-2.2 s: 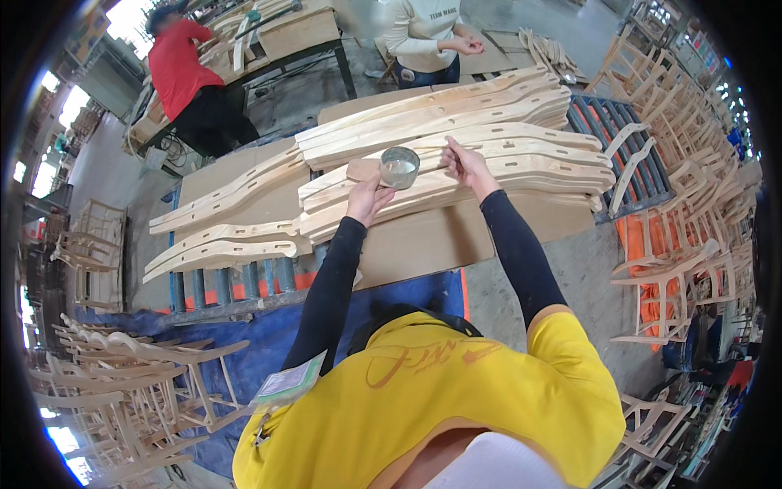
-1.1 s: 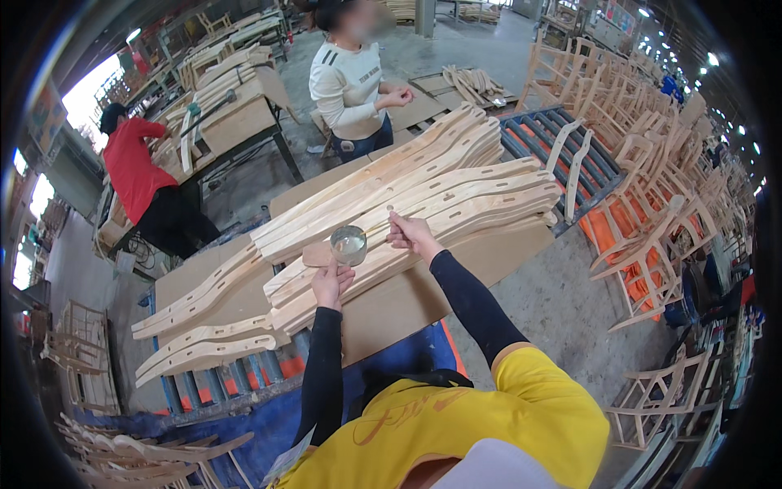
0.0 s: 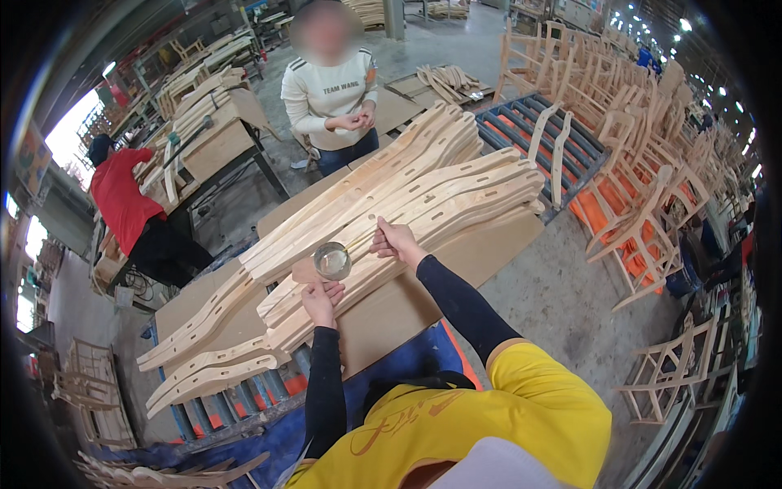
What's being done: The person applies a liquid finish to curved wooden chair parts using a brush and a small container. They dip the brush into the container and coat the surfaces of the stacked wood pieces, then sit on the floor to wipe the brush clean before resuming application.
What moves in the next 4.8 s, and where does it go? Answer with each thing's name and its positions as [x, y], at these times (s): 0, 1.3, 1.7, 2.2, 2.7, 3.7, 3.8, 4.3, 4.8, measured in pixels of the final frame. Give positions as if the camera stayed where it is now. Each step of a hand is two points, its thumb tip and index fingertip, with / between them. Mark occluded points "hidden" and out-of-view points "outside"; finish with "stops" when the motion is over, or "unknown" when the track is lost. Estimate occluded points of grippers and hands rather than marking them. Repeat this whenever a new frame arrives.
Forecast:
right hand: [378, 216]/[374, 235] [463, 354]/[462, 360] [464, 344]/[462, 353] [462, 340]/[463, 348] [464, 344]/[464, 352] [466, 347]/[466, 358] [468, 346]/[468, 356] [469, 354]/[468, 358] [469, 352]/[467, 356]

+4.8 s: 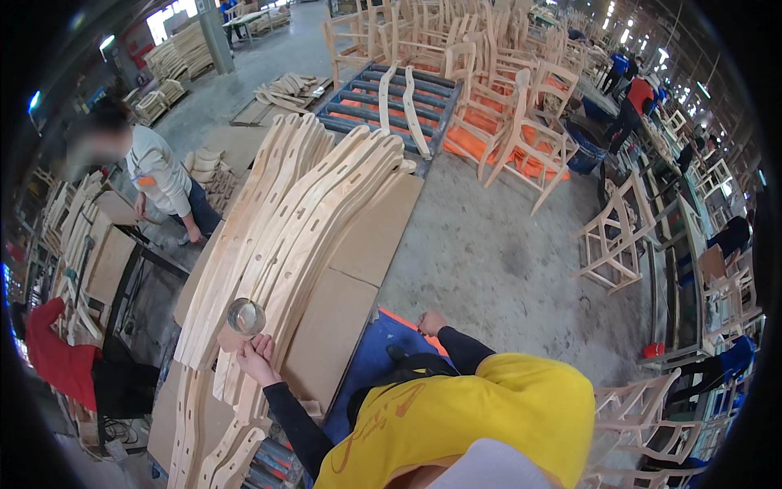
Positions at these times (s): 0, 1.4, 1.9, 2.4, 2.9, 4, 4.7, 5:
left hand: [246, 341]/[244, 338] [247, 340]/[244, 337] [248, 341]/[245, 339] [248, 340]/[246, 338] [251, 340]/[248, 338] [398, 414]/[390, 404] [447, 427]/[443, 429] [461, 425]/[456, 427]
right hand: [419, 324]/[419, 328] [419, 329]/[419, 334] [419, 324]/[418, 326] [411, 323]/[412, 327] [410, 344]/[410, 343] [465, 378]/[461, 368] [498, 369]/[495, 370] [499, 362]/[494, 362]

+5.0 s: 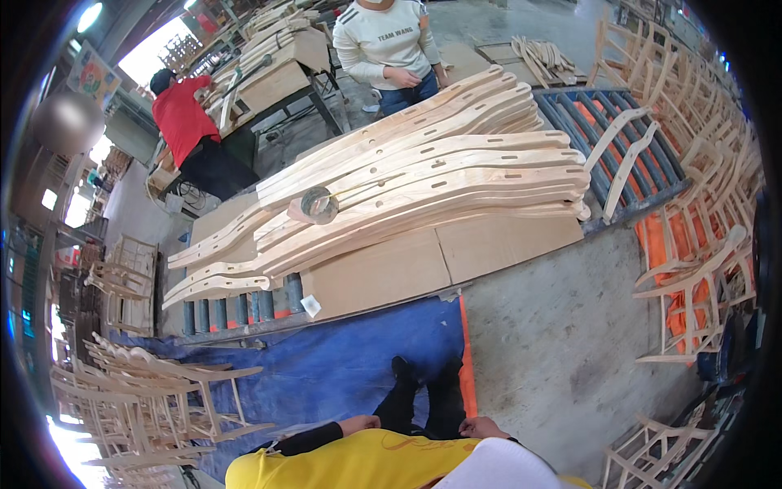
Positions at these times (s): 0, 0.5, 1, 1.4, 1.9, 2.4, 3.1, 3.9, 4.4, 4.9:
white cloth rag: hidden hidden hidden [446, 286] [437, 284] [425, 300] [396, 342] [418, 326] stops
flat wooden spatula: hidden hidden hidden hidden hidden hidden hidden hidden [350, 296] [356, 313]
left hand: [379, 436]/[377, 432] [383, 422]/[381, 420] [426, 304]/[425, 297] [444, 282]/[449, 270] [435, 273]/[436, 269] [399, 309]/[406, 305] [388, 330]/[391, 335] [375, 297]/[372, 295] [349, 296]/[342, 295] [352, 320]/[357, 319]
right hand: [461, 436]/[460, 432] [477, 408]/[477, 409] [420, 339]/[422, 339] [424, 339]/[426, 332] [426, 340]/[428, 333] [428, 338]/[432, 331] [415, 319]/[418, 310] [421, 327]/[418, 322] [436, 321]/[424, 317] [435, 315]/[422, 310]

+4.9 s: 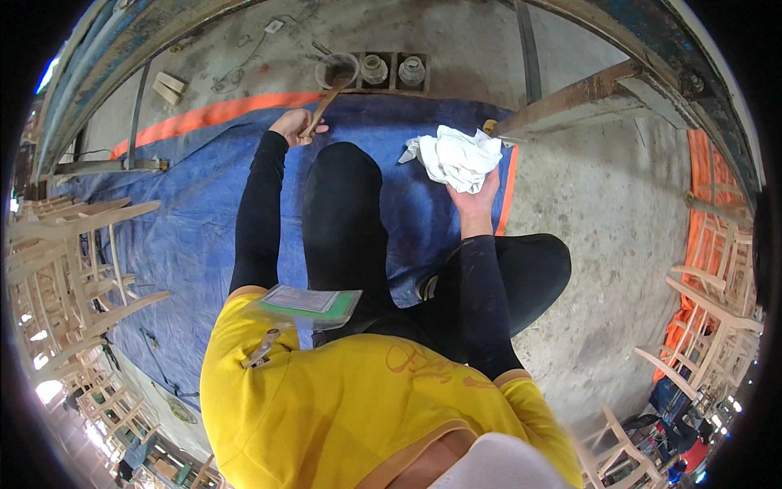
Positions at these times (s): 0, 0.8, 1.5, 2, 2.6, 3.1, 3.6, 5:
white cloth rag: [458, 158] [467, 160] [474, 152] [475, 157] [487, 158] [474, 149] [476, 149] [513, 81]
flat wooden spatula: [323, 108] [444, 156] [454, 183] [448, 189] [442, 176] [463, 120] [458, 180] [392, 134]
left hand: [311, 120]/[321, 121] [424, 187]/[421, 182] [450, 193]/[439, 195] [435, 208]/[425, 209] [415, 196]/[410, 204] [431, 145]/[434, 160] [449, 189]/[438, 200] [366, 173]/[371, 186]
right hand: [495, 154]/[472, 134] [490, 157]/[472, 138] [460, 146]/[459, 145] [470, 144]/[467, 147] [488, 137]/[478, 135] [501, 137]/[476, 131] [502, 136]/[489, 135] [585, 113]/[582, 107]

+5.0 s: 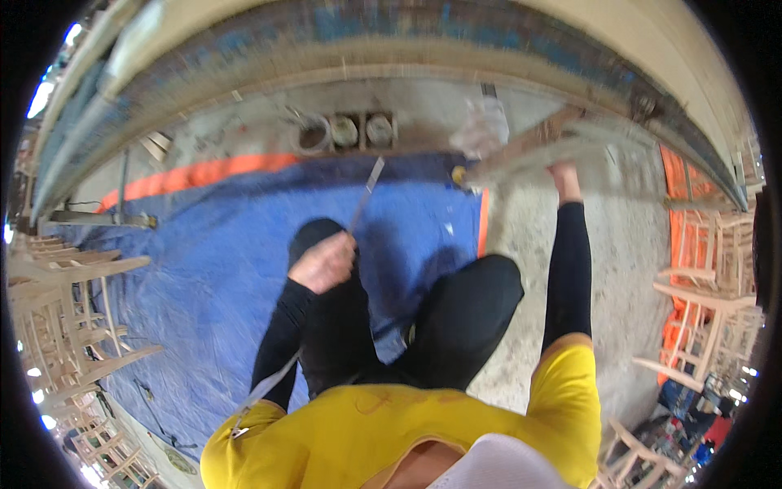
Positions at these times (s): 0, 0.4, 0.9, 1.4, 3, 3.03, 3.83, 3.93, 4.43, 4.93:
flat wooden spatula: [365, 196] [399, 245] [632, 271] hidden hidden hidden hidden hidden hidden hidden
left hand: [343, 235]/[348, 247] [382, 271]/[386, 277] [602, 340]/[588, 340] unknown
right hand: [552, 149]/[550, 142] [551, 214]/[546, 221] [624, 335]/[569, 340] unknown

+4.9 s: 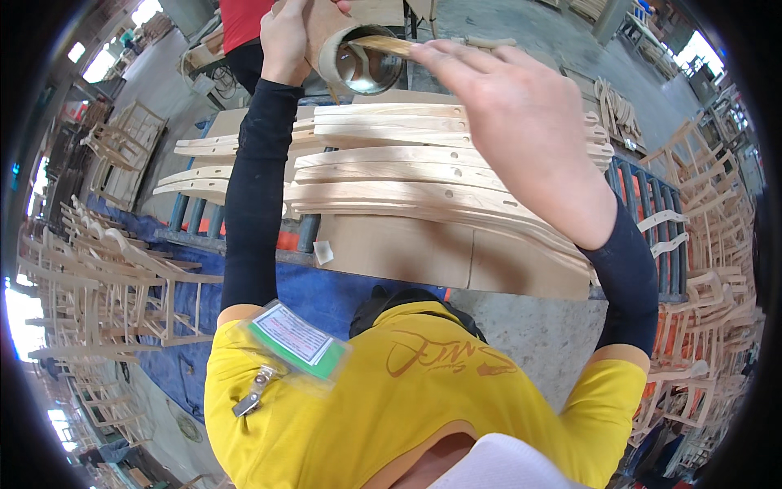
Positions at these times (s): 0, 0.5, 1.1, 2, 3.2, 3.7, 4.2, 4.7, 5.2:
round cup with wooden handle: [356, 54] [360, 45] [362, 31] [368, 29] [360, 24] [376, 12] [372, 8] [389, 6] [389, 6]
thin applicator stick: [318, 94] [328, 77] [327, 71] [329, 70] [316, 58] [333, 52] [324, 51] [332, 49] hidden
flat wooden spatula: [393, 48] [385, 77] [381, 42] [408, 34] [419, 44] [434, 9] [412, 47] [425, 15] [440, 18]
right hand: [480, 89]/[427, 49] [465, 130]/[417, 90] [418, 119]/[415, 85] [488, 105]/[437, 53] [511, 97]/[460, 52] [520, 75]/[484, 30] [497, 118]/[448, 69] [502, 96]/[455, 39] [543, 87]/[483, 36]

